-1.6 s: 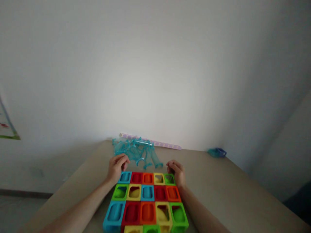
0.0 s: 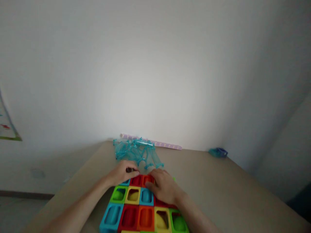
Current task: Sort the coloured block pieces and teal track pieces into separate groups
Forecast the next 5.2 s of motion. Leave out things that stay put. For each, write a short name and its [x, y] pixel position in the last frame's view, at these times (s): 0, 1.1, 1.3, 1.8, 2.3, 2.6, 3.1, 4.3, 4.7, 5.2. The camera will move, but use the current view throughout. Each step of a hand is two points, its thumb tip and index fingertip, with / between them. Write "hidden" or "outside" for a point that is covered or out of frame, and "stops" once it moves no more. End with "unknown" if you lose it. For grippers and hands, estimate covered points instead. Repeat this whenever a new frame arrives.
orange cube block: [148, 180] [143, 166] [143, 166] [143, 166] [146, 172] [144, 170] [141, 173] [139, 177] [136, 176] [135, 178]
orange cube block: [172, 198] [172, 198] [172, 198] [172, 198] [173, 196] [175, 192] [165, 172] [152, 172] [149, 167] [147, 167]
yellow cube block: [159, 181] [159, 181] [156, 182] [146, 181] stops
green cube block: hidden [170, 181] [167, 179] [157, 181] stops
left hand: [140, 172]/[138, 176] [140, 166]/[143, 165] [140, 166]/[142, 164] [139, 167]/[143, 163] [144, 177]/[145, 171] [141, 173]/[143, 166] [141, 172]/[143, 163] [144, 174]/[145, 179] [139, 165]/[144, 167] [137, 166]/[145, 167]
right hand: [147, 183]/[149, 182] [168, 175]/[170, 173] [165, 175]/[167, 166] [161, 183]/[158, 168] [169, 197]/[172, 192] [170, 187]/[177, 182] [166, 170]/[173, 176] [153, 181]/[154, 177] [154, 182]/[151, 164] [151, 207]/[145, 204]

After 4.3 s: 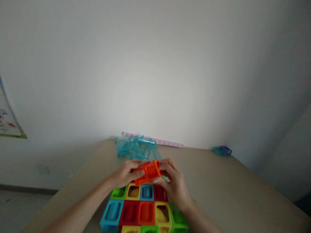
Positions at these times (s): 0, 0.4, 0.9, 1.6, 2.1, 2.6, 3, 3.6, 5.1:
orange cube block: [141, 175] [138, 173] [136, 176] [133, 177] [132, 176] [133, 175] [115, 188] [116, 199] hidden
orange cube block: [154, 170] [149, 164] [148, 164] [146, 168] [145, 169] [145, 169] [131, 178] [133, 202] hidden
orange cube block: [147, 212] [147, 212] [147, 212] [147, 212] [154, 213] [143, 205] [142, 202] stops
yellow cube block: [163, 214] [163, 214] [163, 214] [163, 214] [167, 213] hidden hidden hidden [154, 198]
green cube block: [149, 230] [149, 230] [149, 230] [149, 230] [161, 232] [143, 231] [141, 228] [142, 232] [163, 222]
yellow cube block: [131, 230] [131, 230] [131, 230] [131, 230] outside [124, 229] [123, 228] outside [121, 228]
red cube block: [130, 212] [130, 212] [130, 212] [130, 212] [138, 218] [126, 207] stops
blue cube block: [112, 214] [112, 214] [112, 214] [112, 214] [119, 225] [109, 210] [104, 215] stops
left hand: [146, 172]/[147, 177] [141, 162]/[146, 165] [139, 164]/[147, 164] [138, 167]/[142, 169] [138, 167]/[141, 168] [138, 168]/[142, 168] [126, 166]/[125, 191] [130, 181]/[131, 194] unknown
right hand: [155, 179]/[156, 174] [156, 180]/[153, 162] [153, 205]/[147, 202] [169, 211]/[151, 200] [165, 224]/[151, 209] [136, 231]/[141, 198] outside outside outside/[166, 230]

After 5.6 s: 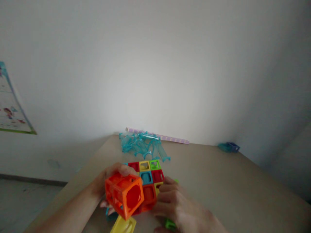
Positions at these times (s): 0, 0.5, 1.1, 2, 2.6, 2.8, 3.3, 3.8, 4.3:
orange cube block: [116, 190] [119, 188] [123, 185] [123, 188] [126, 182] [133, 173] [141, 171] [144, 162] [143, 161]
orange cube block: [130, 195] [134, 191] [139, 186] [140, 194] [144, 179] [149, 166] [156, 168] [157, 162] [156, 163]
orange cube block: [150, 196] [147, 198] [142, 211] [147, 212] [161, 182] [169, 170] [170, 165] stops
right hand: [153, 232]/[154, 224] [145, 217]/[146, 209] [147, 209]/[149, 209] [150, 206]/[151, 208] [164, 171]/[166, 176] [175, 162]/[175, 167] [175, 159]/[168, 158] [168, 166]/[170, 153] [167, 164]/[171, 156]

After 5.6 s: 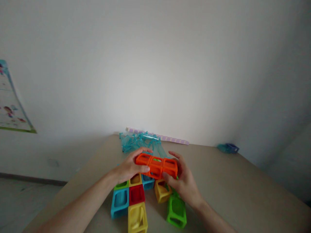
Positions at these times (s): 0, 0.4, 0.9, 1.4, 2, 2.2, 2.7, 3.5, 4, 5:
orange cube block: [143, 163] [144, 165] [144, 164] [145, 164] [144, 164] [144, 163] [144, 164] [144, 162] [144, 166] [176, 154]
orange cube block: [156, 167] [158, 168] [157, 168] [158, 166] [157, 167] [157, 167] [157, 167] [157, 166] [157, 170] [183, 157]
orange cube block: [170, 169] [172, 171] [171, 171] [173, 168] [171, 169] [171, 168] [170, 170] [170, 168] [172, 172] [191, 159]
left hand: [150, 169]/[151, 154] [151, 172]/[153, 158] [151, 173]/[152, 158] [151, 173]/[153, 158] [151, 172]/[152, 158] [151, 172]/[151, 153] [151, 175]/[152, 158] [151, 172]/[152, 150] [151, 174]/[153, 163] [151, 164]/[152, 149]
right hand: [164, 171]/[170, 153] [162, 176]/[168, 155] [162, 176]/[165, 158] [163, 174]/[167, 160] [163, 175]/[168, 158] [163, 175]/[168, 156] [161, 179]/[163, 163] [165, 172]/[171, 150] [164, 175]/[163, 164] [189, 159]/[190, 153]

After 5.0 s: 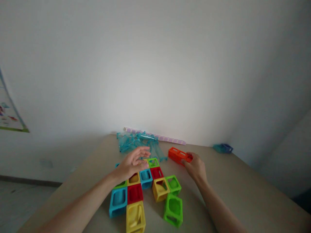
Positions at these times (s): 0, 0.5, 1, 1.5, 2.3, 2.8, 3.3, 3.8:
orange cube block: [173, 154] [176, 156] [190, 160] [193, 162] stops
orange cube block: [180, 157] [185, 158] [200, 159] [202, 162] stops
orange cube block: [188, 159] [195, 163] [210, 163] stops
left hand: [148, 164]/[150, 149] [147, 160]/[150, 151] [148, 163]/[151, 156] [137, 155]/[140, 157] [128, 151]/[130, 154] [133, 154]/[134, 157] [137, 159]/[138, 162] [140, 166]/[141, 168]
right hand: [185, 159]/[187, 153] [176, 158]/[176, 151] [191, 160]/[191, 159] [170, 163]/[165, 159] [167, 178]/[161, 179] [163, 170]/[158, 161] [160, 167]/[157, 160] [160, 169]/[159, 168]

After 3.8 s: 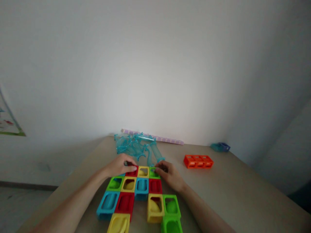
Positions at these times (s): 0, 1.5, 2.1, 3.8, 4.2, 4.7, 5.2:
red cube block: [132, 172] [130, 170] [131, 169] [138, 173] [136, 174] [137, 173] [138, 165]
red cube block: [155, 186] [155, 186] [155, 186] hidden [155, 191] [156, 181] [162, 165]
translucent teal track piece: [150, 157] [150, 157] [150, 157] [150, 157] [166, 164] [183, 172] [183, 172]
left hand: [136, 167]/[137, 169] [136, 173]/[134, 167] [137, 169]/[131, 171] [142, 172]/[145, 166] [141, 172]/[143, 168] [142, 172]/[144, 168] [141, 172]/[143, 157]

